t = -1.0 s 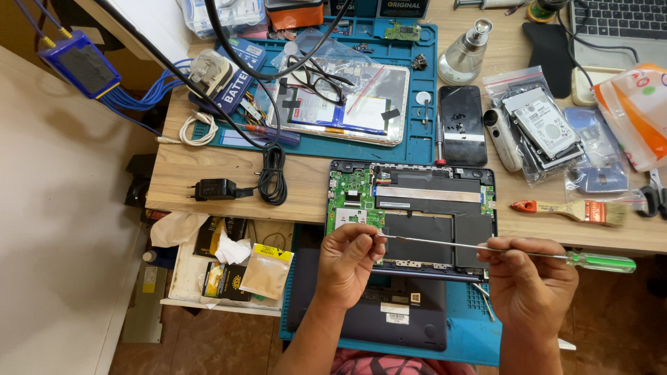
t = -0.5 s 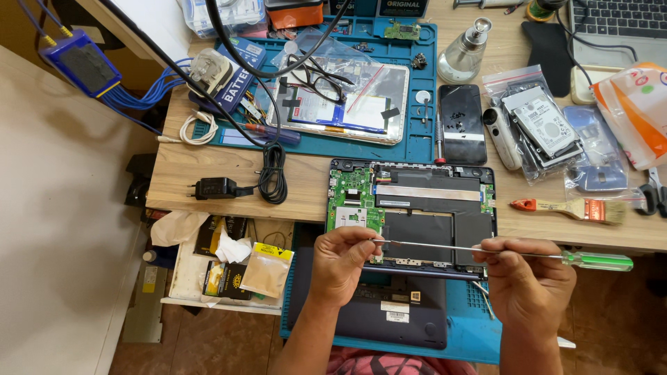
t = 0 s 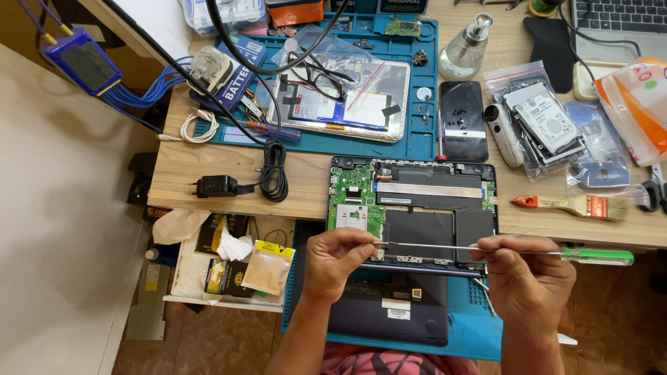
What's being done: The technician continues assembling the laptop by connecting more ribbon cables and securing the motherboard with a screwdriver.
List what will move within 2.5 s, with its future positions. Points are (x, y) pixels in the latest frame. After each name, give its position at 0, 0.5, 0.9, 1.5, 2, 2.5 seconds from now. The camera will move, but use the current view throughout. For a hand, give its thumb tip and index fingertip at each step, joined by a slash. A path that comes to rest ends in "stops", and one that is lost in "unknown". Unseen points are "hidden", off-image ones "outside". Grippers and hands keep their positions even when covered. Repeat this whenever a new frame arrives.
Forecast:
long screwdriver with green handle: (504, 251) (504, 247) (506, 247) (495, 230) (525, 168) (455, 120)
left hand: (373, 248)/(373, 240) (372, 246)/(371, 240) (374, 247)/(373, 241) (372, 239)/(370, 232) (363, 222)/(346, 192) (378, 224)/(357, 187)
right hand: (501, 251)/(503, 246) (498, 248)/(500, 241) (503, 247)/(504, 241) (486, 230)/(489, 226) (503, 166)/(512, 162) (420, 132)/(429, 124)

